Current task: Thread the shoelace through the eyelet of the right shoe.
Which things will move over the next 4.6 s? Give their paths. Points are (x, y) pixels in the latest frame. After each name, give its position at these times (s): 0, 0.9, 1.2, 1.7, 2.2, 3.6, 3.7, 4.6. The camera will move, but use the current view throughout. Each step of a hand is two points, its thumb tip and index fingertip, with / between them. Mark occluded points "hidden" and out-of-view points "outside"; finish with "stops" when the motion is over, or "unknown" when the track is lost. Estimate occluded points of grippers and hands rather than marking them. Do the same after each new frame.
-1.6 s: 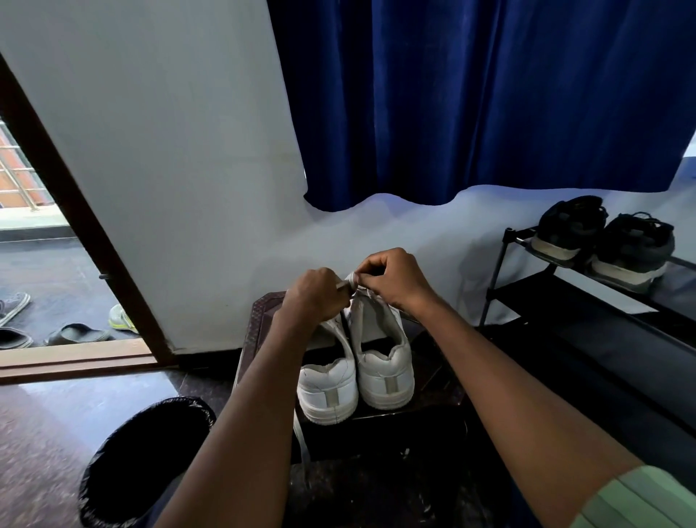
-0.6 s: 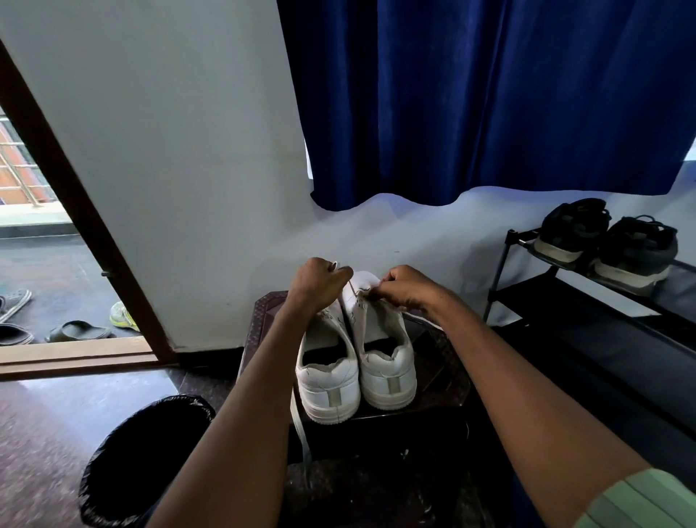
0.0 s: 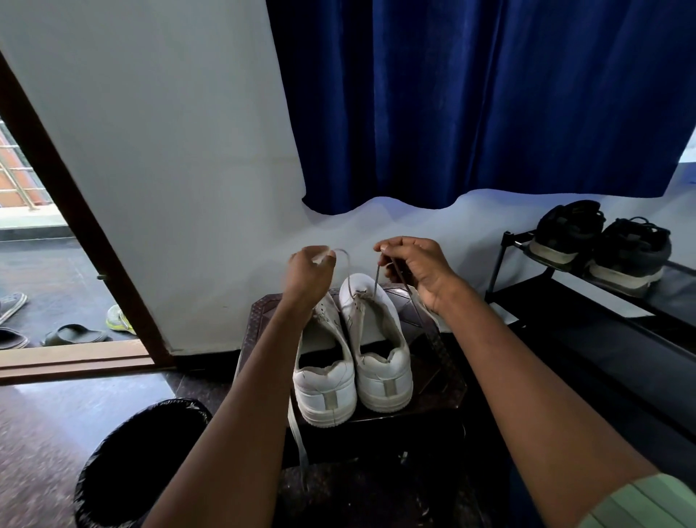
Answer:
white shoelace: (378, 272) (360, 285) (364, 281) (366, 285) (368, 288) (354, 293) stops
left hand: (333, 254)/(327, 252) (333, 231)/(347, 247) (347, 235)/(356, 253) (353, 241)/(363, 263) (359, 256)/(362, 276) (338, 309)/(340, 310) stops
right hand: (384, 255)/(377, 253) (382, 278)/(382, 268) (375, 259)/(372, 262) (370, 257)/(368, 262) (367, 266)/(365, 263) (366, 294)/(366, 297) (365, 296)/(366, 298) (355, 300)/(357, 299)

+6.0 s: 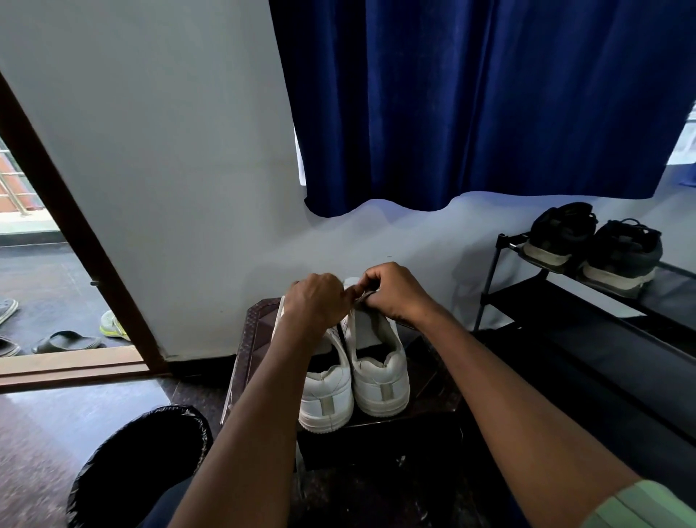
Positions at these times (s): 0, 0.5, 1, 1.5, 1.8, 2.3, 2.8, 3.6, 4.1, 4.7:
left hand: (357, 283)/(332, 294) (351, 260)/(332, 273) (340, 255)/(329, 277) (345, 267)/(346, 289) (329, 269)/(330, 289) (353, 290)/(341, 301) (353, 282)/(358, 275) (353, 261)/(354, 274) (361, 268)/(360, 273) (351, 287)/(357, 285)
right hand: (362, 304)/(357, 298) (361, 302)/(357, 301) (360, 303)/(358, 300) (360, 302)/(361, 301) (357, 303)/(359, 302) (362, 284)/(355, 285) (352, 274)/(342, 264) (367, 255)/(359, 245) (360, 274)/(358, 261) (360, 278)/(365, 274)

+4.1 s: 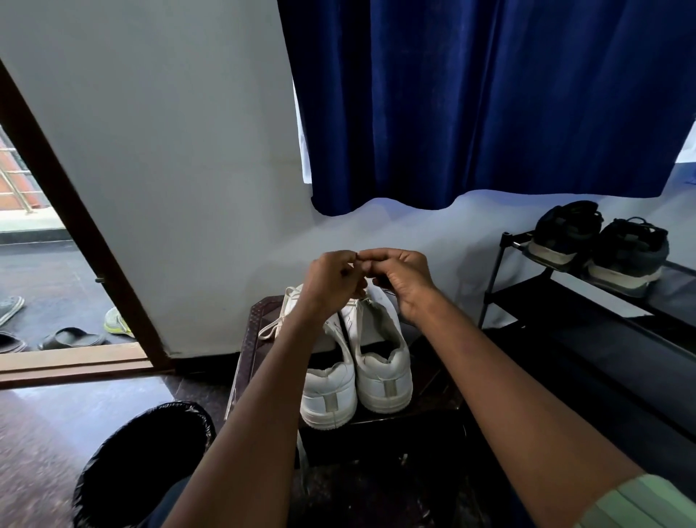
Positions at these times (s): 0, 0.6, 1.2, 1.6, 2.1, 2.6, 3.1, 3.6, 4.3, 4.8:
white shoelace: (361, 292) (362, 292) (379, 301) (385, 303) (386, 298) (364, 287) (363, 283) (357, 285) (367, 297) (370, 290)
left hand: (364, 266)/(364, 270) (355, 285)/(361, 282) (361, 299)/(367, 300) (365, 306)/(368, 306) (366, 301)/(372, 301) (348, 255)/(362, 252) (335, 242)/(359, 247) (339, 247)/(364, 261) (349, 293)/(337, 300) (356, 248)/(357, 274)
right hand: (363, 272)/(361, 259) (364, 276)/(369, 272) (392, 304)/(388, 308) (390, 304)/(383, 308) (382, 307)/(380, 304) (379, 293)/(397, 303) (375, 280)/(398, 297) (371, 280)/(397, 293) (369, 285)/(399, 297) (357, 261)/(351, 274)

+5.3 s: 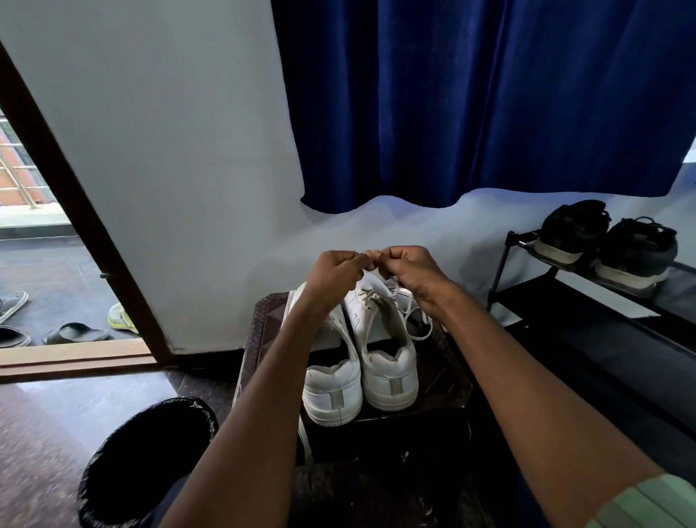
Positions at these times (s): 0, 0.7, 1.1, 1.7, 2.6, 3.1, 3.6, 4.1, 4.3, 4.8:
white shoelace: (391, 292) (404, 300) (407, 300) (380, 284) (389, 287) (402, 285) (409, 295) (405, 285) (397, 294) (406, 301)
left hand: (367, 253)/(372, 271) (367, 254)/(371, 274) (369, 256)/(374, 275) (372, 292)/(374, 282) (394, 304)/(390, 291) (371, 266)/(365, 259) (375, 290)/(356, 299) (367, 241)/(376, 269) (381, 277)/(381, 276) (375, 323)/(379, 291)
right hand: (372, 251)/(369, 267) (394, 265)/(390, 252) (415, 262)/(410, 264) (400, 306)/(396, 309) (394, 302)/(394, 304) (425, 267)/(422, 265) (429, 238)/(428, 259) (417, 237)/(413, 260) (389, 277)/(406, 295) (409, 253)/(424, 269)

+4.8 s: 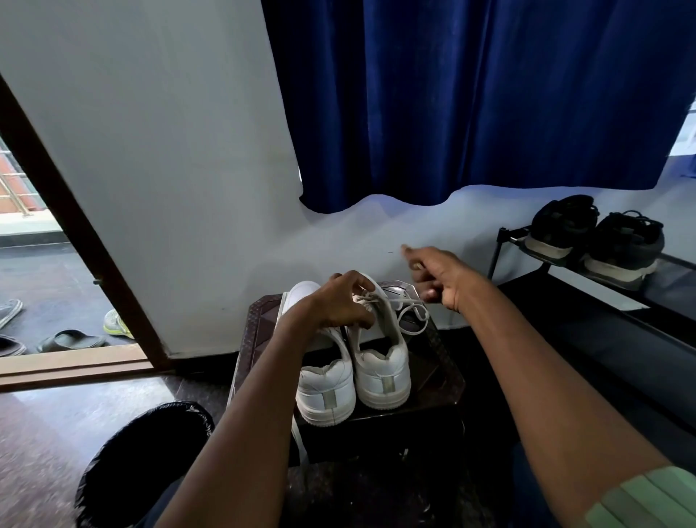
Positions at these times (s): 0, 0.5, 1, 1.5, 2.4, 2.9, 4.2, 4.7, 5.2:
white shoelace: (398, 299) (414, 325) (401, 306) (387, 298) (395, 302) (389, 300) (364, 300) (380, 275) (370, 289)
left hand: (368, 322)/(372, 290) (370, 306)/(369, 297) (386, 268)/(386, 282) (352, 238)/(361, 255) (363, 271)/(364, 289) (345, 311)/(345, 308) (324, 279)/(334, 279) (346, 264)/(333, 291) (351, 281)/(335, 302)
right hand: (400, 251)/(415, 267) (384, 305)/(381, 304) (371, 255)/(363, 257) (373, 261)/(372, 250) (373, 283)/(372, 279) (371, 292)/(372, 287) (365, 314)/(365, 300) (396, 231)/(397, 249) (364, 289)/(358, 276)

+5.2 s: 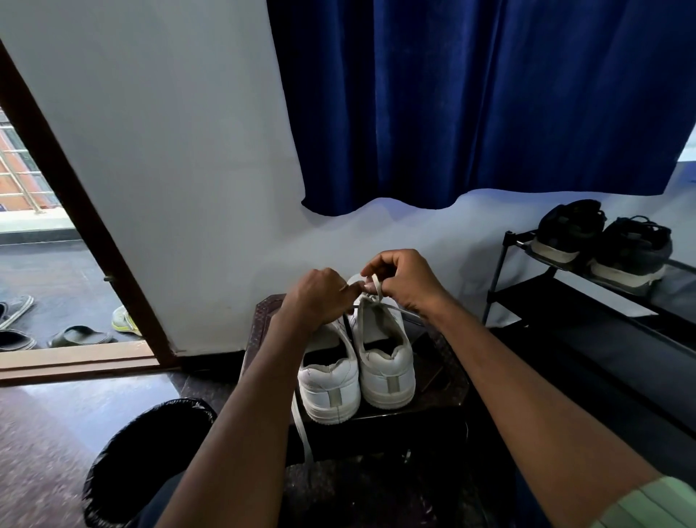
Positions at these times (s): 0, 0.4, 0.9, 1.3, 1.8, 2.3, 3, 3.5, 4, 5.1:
white shoelace: (376, 290) (351, 303) (365, 295) (392, 277) (378, 284) (377, 292) (392, 290) (383, 298) (364, 298) (364, 299)
left hand: (357, 282)/(341, 303) (349, 251)/(335, 271) (339, 276)/(316, 278) (346, 269)/(344, 263) (374, 265)/(376, 281) (358, 252)/(364, 273) (358, 253)/(357, 278) (378, 280)/(364, 302) (351, 313)/(346, 318) (336, 278)/(343, 282)
right hand: (370, 290)/(365, 277) (365, 304)/(362, 289) (375, 302)/(382, 301) (386, 241)/(376, 256) (370, 247)/(357, 257) (367, 274)/(365, 248) (399, 268)/(393, 267) (373, 283)/(377, 284) (370, 304)/(372, 302) (378, 307)/(377, 298)

